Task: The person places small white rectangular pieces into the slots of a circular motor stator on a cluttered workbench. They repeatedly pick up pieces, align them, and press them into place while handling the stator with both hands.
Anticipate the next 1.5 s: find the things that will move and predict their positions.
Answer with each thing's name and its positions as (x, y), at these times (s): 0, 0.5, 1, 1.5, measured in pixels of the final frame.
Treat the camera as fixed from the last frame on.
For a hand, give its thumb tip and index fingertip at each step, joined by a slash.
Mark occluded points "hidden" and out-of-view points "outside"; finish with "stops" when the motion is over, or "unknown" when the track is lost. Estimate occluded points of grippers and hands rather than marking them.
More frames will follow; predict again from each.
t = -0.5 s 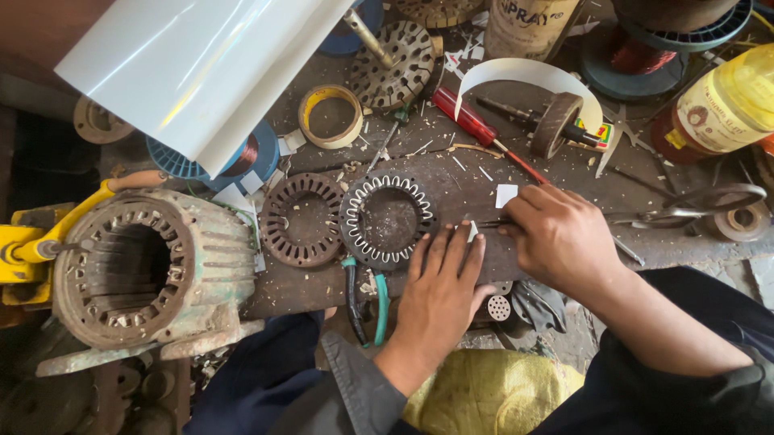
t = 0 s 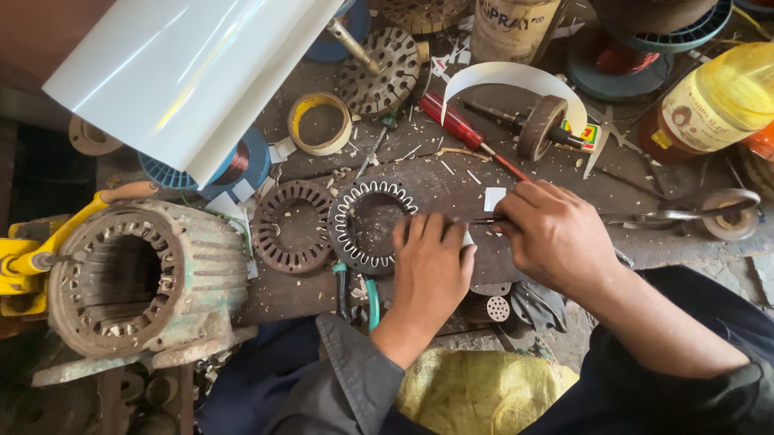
thin dark metal tool: (489, 220) (487, 239) (489, 232) (486, 229)
left hand: (474, 249)/(464, 223) (473, 252)/(468, 235) (474, 252)/(469, 232) (474, 274)/(468, 243)
right hand: (506, 228)/(505, 212) (512, 243)/(507, 230) (510, 234)/(505, 221) (498, 236)/(501, 225)

